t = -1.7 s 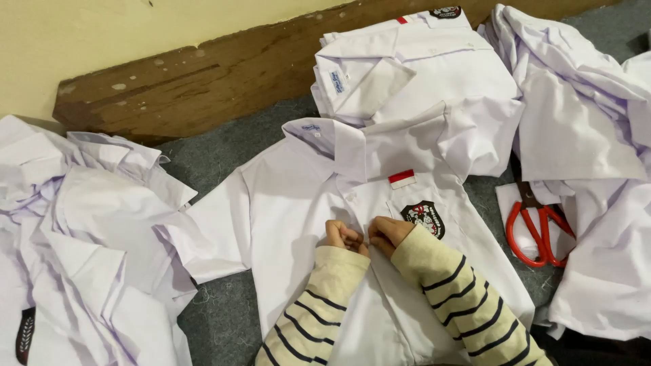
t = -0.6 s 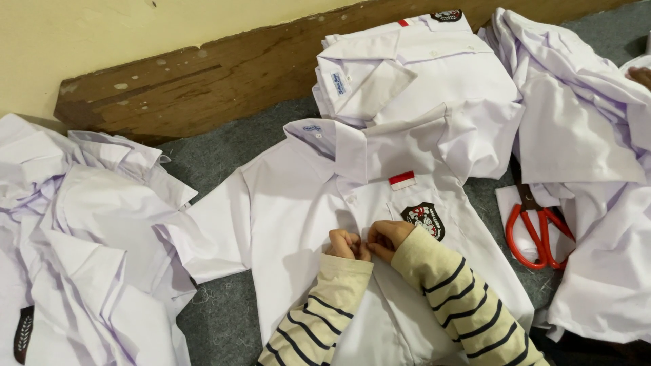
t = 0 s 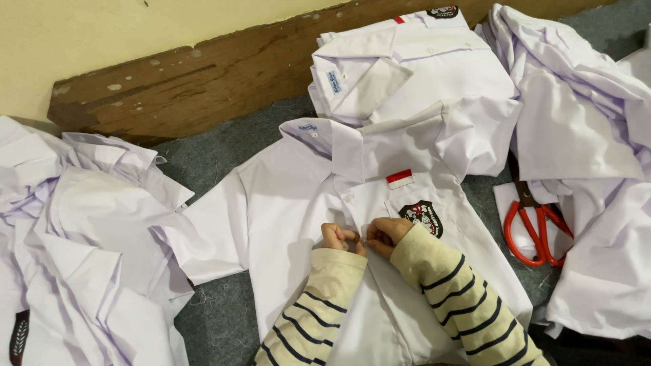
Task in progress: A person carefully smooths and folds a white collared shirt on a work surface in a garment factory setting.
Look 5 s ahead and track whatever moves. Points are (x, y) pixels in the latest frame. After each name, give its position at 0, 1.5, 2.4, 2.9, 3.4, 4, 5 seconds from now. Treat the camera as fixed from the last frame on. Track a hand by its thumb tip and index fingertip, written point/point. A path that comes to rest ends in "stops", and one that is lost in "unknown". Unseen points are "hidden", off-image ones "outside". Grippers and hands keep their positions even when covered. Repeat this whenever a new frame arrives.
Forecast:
left hand: (358, 244)/(342, 236) (342, 231)/(342, 205) (319, 165)/(318, 145) (313, 163)/(313, 144) (333, 218)/(338, 219) (349, 248)/(350, 234) (344, 238)/(357, 220)
right hand: (371, 247)/(374, 241) (422, 364)/(410, 328) outside (639, 52)/outside (466, 299)/(456, 289) (417, 357)/(430, 334) outside

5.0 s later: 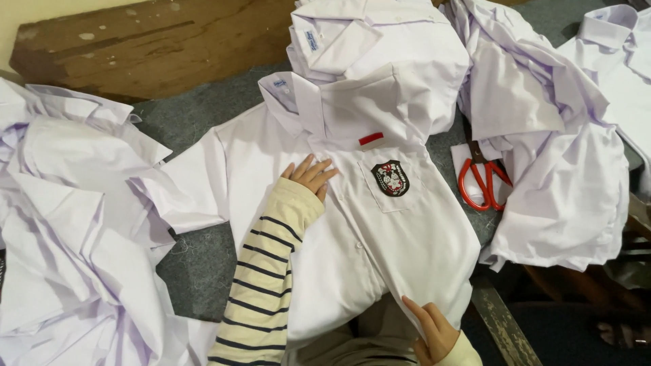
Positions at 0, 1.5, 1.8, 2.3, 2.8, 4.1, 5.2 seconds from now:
white collared shirt with badge and flag patch: (344, 203) (344, 201) (347, 199) (350, 184) (336, 155) (334, 149) (333, 149)
left hand: (324, 186)/(336, 172) (232, 147)/(215, 135) (213, 132)/(206, 124) (138, 80)/(128, 79) (200, 102)/(183, 78) (341, 184)/(337, 180) (339, 183)/(337, 178)
right hand: (427, 337)/(407, 298) (381, 95)/(386, 60) (386, 89)/(396, 71) outside (364, 51)/(370, 3) (345, 180)/(349, 165) (344, 185)/(345, 162)

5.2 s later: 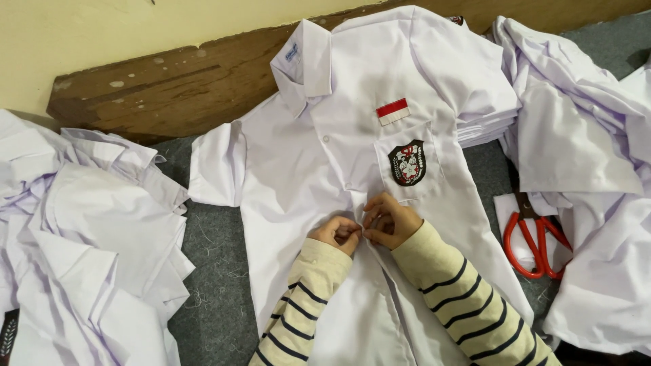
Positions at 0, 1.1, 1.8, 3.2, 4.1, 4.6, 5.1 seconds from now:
left hand: (358, 234)/(356, 228) (355, 228)/(347, 231) (355, 227)/(347, 230) (357, 229)/(348, 230) (355, 235)/(342, 233) stops
right hand: (364, 236)/(366, 211) (362, 241)/(362, 219) (367, 239)/(368, 224) stops

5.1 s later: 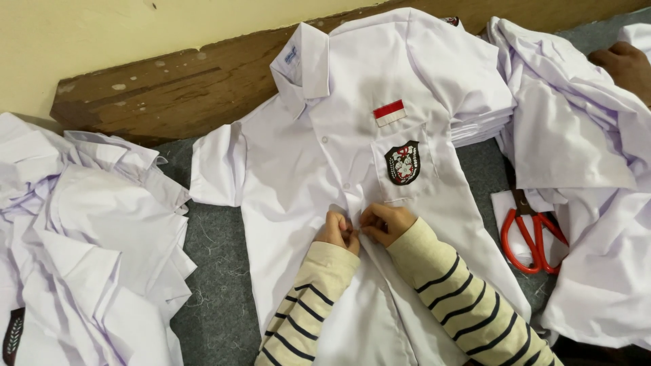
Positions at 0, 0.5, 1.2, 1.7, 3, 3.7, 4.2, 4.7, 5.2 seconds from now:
white collared shirt with badge and flag patch: (350, 193) (350, 191) (351, 205) (347, 202) (342, 203) (351, 204) stops
left hand: (354, 234)/(341, 230) (355, 231)/(345, 223) (277, 206)/(275, 191) (314, 215)/(307, 187) (343, 204)/(336, 212) (343, 203)/(339, 210) (334, 199)/(334, 205) (340, 202)/(333, 201) (369, 295)/(372, 290)
right hand: (363, 231)/(365, 223) (364, 227)/(365, 222) outside (402, 365)/outside outside/(431, 362) (528, 328)/(529, 343) (489, 283)/(500, 265) (374, 311)/(391, 295) (391, 294)/(392, 291)

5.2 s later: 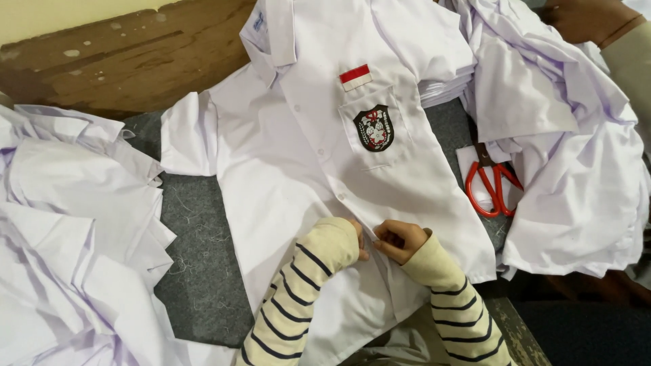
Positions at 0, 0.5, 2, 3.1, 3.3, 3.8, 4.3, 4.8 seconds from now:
left hand: (355, 250)/(357, 246) (370, 252)/(365, 250) (364, 248)/(361, 240) (360, 239)/(357, 233) (361, 239)/(357, 233) (362, 242)/(358, 236) stops
right hand: (374, 243)/(375, 240) (375, 247)/(380, 224) (377, 248)/(379, 232) (368, 251)/(376, 227) (368, 252)/(377, 227) (367, 250)/(377, 228) stops

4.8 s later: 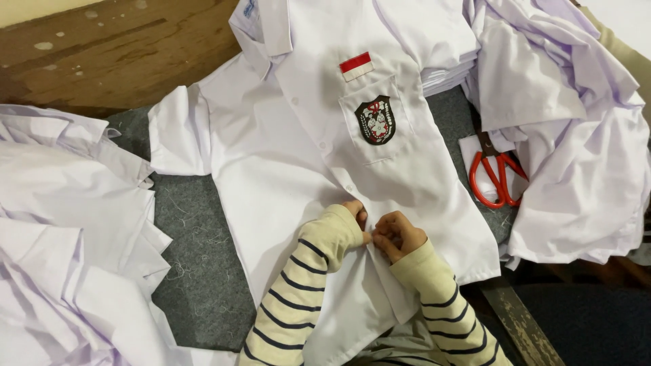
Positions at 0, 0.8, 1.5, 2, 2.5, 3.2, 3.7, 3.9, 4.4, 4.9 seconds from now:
white collared shirt with badge and flag patch: (334, 161) (330, 166) (331, 173) (334, 168) (334, 166) (328, 168) (337, 173) (333, 169) (337, 182) (332, 174)
left hand: (370, 238)/(360, 227) (322, 191)/(314, 192) (311, 219)/(309, 200) (354, 242)/(367, 225) (356, 252)/(363, 230) (280, 352)/outside outside (306, 350)/(298, 362) outside (353, 221)/(333, 206)
right hand: (377, 238)/(381, 229) (391, 330)/(388, 322) (408, 318)/(401, 314) (404, 261)/(410, 248) (370, 213)/(376, 210) (494, 257)/(504, 244) (531, 268)/(531, 272) (497, 277)/(502, 270) (477, 289)/(490, 283) (411, 305)/(405, 310)

